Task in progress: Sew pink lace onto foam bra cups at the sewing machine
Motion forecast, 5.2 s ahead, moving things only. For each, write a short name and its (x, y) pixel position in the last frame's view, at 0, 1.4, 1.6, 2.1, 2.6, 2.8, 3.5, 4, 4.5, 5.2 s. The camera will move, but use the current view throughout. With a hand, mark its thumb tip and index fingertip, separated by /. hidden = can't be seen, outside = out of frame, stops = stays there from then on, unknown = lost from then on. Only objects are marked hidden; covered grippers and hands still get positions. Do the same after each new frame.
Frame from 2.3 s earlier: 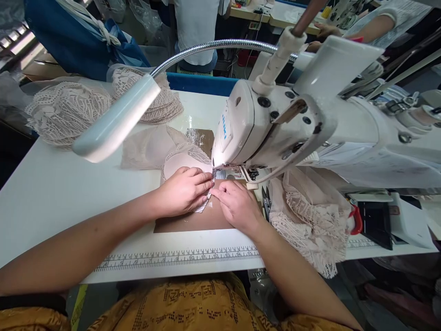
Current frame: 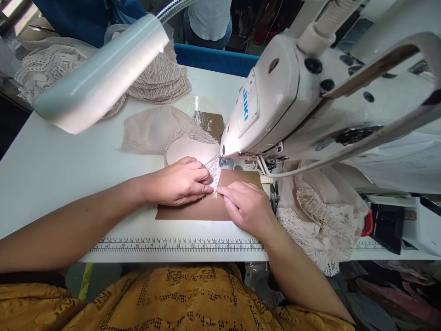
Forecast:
pink foam bra cup with lace: (193, 158) (193, 157) (192, 153) (192, 144) (191, 142) (188, 152) (186, 163) (187, 158) (186, 160) (187, 154)
left hand: (206, 195)/(215, 194) (213, 182)/(220, 172) (213, 180)/(220, 171) (207, 173)/(220, 168) (209, 171)/(218, 160) (206, 178)/(208, 164) (215, 192)/(220, 179) (213, 194)/(216, 176) (216, 196)/(216, 191) (213, 191)/(220, 173)
right hand: (228, 197)/(216, 192) (227, 195)/(216, 190) (230, 191)/(218, 185) (230, 181)/(219, 169) (231, 181)/(219, 170) (233, 181)/(222, 171) (231, 182)/(221, 173) (229, 184)/(219, 176) (221, 191)/(219, 192) (226, 188)/(218, 183)

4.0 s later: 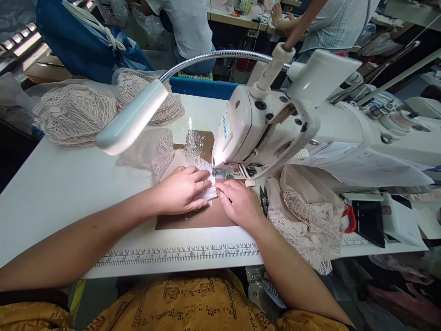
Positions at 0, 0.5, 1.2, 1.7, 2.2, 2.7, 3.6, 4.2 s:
pink foam bra cup with lace: (183, 171) (183, 173) (184, 167) (180, 159) (175, 154) (171, 170) (180, 212) (177, 224)
small metal thread snips: (264, 200) (264, 200) (264, 200) (264, 200) hidden hidden (262, 212) (207, 187)
left hand: (208, 202)/(211, 186) (211, 203)/(211, 199) (208, 199)/(213, 183) (205, 189)/(210, 174) (201, 184)/(203, 166) (183, 184)/(190, 185) (186, 190)/(188, 184) (196, 197)/(201, 195)
right hand: (222, 192)/(213, 185) (216, 199)/(214, 200) (220, 196)/(212, 192) (218, 192)/(211, 181) (230, 195)/(226, 184) (266, 205)/(260, 192) (261, 216)/(253, 213) (207, 194)/(198, 185)

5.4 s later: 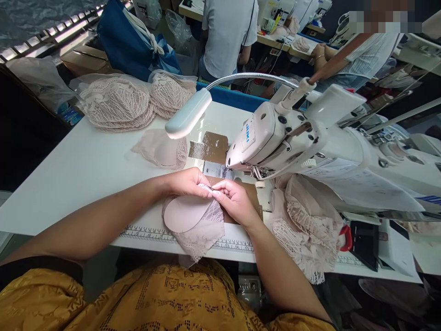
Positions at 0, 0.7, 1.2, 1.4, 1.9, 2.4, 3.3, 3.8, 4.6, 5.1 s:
pink foam bra cup with lace: (192, 218) (200, 200) (204, 197) (202, 189) (200, 181) (199, 181) (200, 177) (198, 172) (201, 219) (201, 221)
small metal thread snips: (215, 190) (232, 202) (229, 200) (228, 199) (227, 197) (226, 201) (226, 198) (235, 193) (237, 205) (232, 194)
left hand: (215, 199)/(207, 201) (217, 181)/(213, 182) (215, 198)/(220, 190) (207, 191)/(219, 183) (207, 183)/(222, 179) (217, 192)/(224, 186) (217, 189)/(224, 177) (201, 174)/(199, 175) (197, 189)/(198, 178) (213, 195)/(209, 196)
right hand: (212, 192)/(211, 190) (234, 202)/(219, 191) (233, 201)/(221, 185) (232, 199)/(222, 186) (231, 197)/(222, 183) (232, 201)/(221, 185) (229, 197)/(221, 182) (233, 193)/(224, 179) (225, 207)/(220, 186) (234, 194)/(224, 183)

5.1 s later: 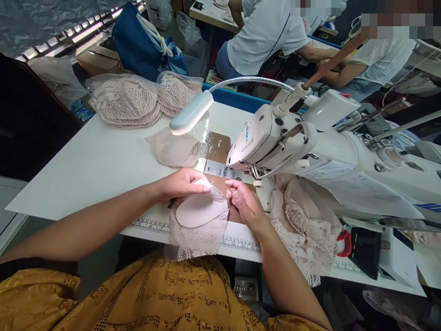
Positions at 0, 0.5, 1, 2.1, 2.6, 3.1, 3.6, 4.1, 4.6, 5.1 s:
pink foam bra cup with lace: (200, 215) (196, 214) (198, 212) (199, 215) (199, 217) (197, 217) (214, 219) (217, 224) (219, 227) (219, 227)
pink foam bra cup with lace: (174, 148) (174, 148) (174, 148) (174, 148) (174, 148) (172, 165) (169, 182) (169, 187) (178, 190) (180, 190)
small metal thread snips: (231, 191) (217, 190) (232, 192) (230, 192) (220, 204) (210, 215) (238, 224) (228, 218) (217, 174) (218, 182)
left hand: (212, 191)/(208, 192) (212, 192)/(214, 195) (205, 185)/(204, 190) (219, 195)/(217, 197) (216, 187)/(218, 186) unknown
right hand: (233, 192)/(223, 181) (216, 194)/(213, 189) (220, 195)/(222, 180) (227, 195)/(223, 189) (226, 191)/(224, 187) (218, 216)/(212, 217) (249, 229)/(246, 232) (232, 221)/(225, 227) (212, 172)/(204, 178) (204, 186)/(208, 189)

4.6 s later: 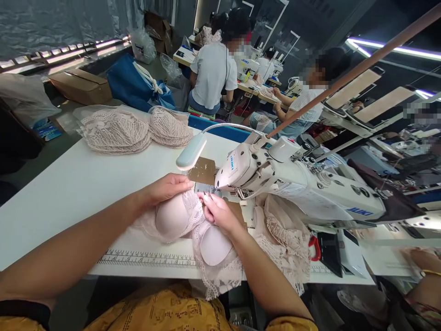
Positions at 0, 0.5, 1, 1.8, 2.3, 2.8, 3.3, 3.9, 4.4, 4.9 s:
pink foam bra cup with lace: (174, 216) (176, 215) (176, 218) (176, 229) (176, 231) (174, 222) (178, 226) (179, 226) (178, 227) (179, 230)
small metal thread snips: (209, 197) (210, 204) (209, 206) (202, 205) (204, 208) (206, 202) (211, 202) (202, 204) (202, 205) (206, 205)
left hand: (196, 184)/(185, 192) (196, 184)/(186, 193) (197, 212)/(201, 197) (199, 209)/(190, 211) (197, 211)/(195, 211) (188, 205)/(190, 200) (198, 210)/(195, 209) (202, 208)/(194, 213) (202, 210)/(193, 213) (201, 210)/(198, 211)
right hand: (204, 195)/(196, 201) (197, 209)/(201, 211) (198, 210)/(199, 212) (200, 209)/(198, 204) (197, 210)/(196, 202) (197, 205)/(196, 206) (201, 205)/(199, 200) (200, 208)/(199, 204) stops

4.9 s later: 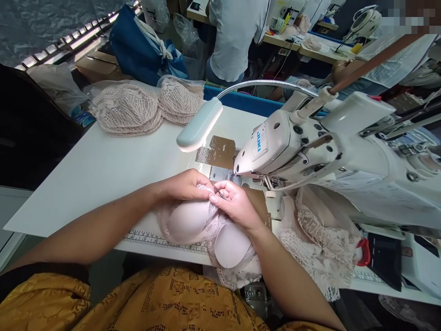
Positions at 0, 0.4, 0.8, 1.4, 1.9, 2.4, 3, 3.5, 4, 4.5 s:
pink foam bra cup with lace: (190, 219) (202, 208) (210, 201) (208, 188) (210, 184) (210, 182) (209, 180) (209, 179) (209, 178) (209, 175)
small metal thread snips: (221, 193) (237, 195) (248, 209) (231, 204) stops
left hand: (215, 198)/(212, 199) (198, 183)/(194, 184) (220, 176)/(221, 169) (219, 200)/(227, 186) (227, 196)/(230, 185) (224, 195)/(232, 182) (224, 194)/(230, 188) (225, 192)/(232, 186) (225, 193)/(232, 188) (227, 190)/(232, 185)
right hand: (211, 196)/(214, 190) (229, 198)/(233, 200) (240, 208)/(247, 214) (236, 206)/(226, 192) (236, 203)/(227, 191) (236, 203)/(227, 193) (239, 204)/(228, 190) stops

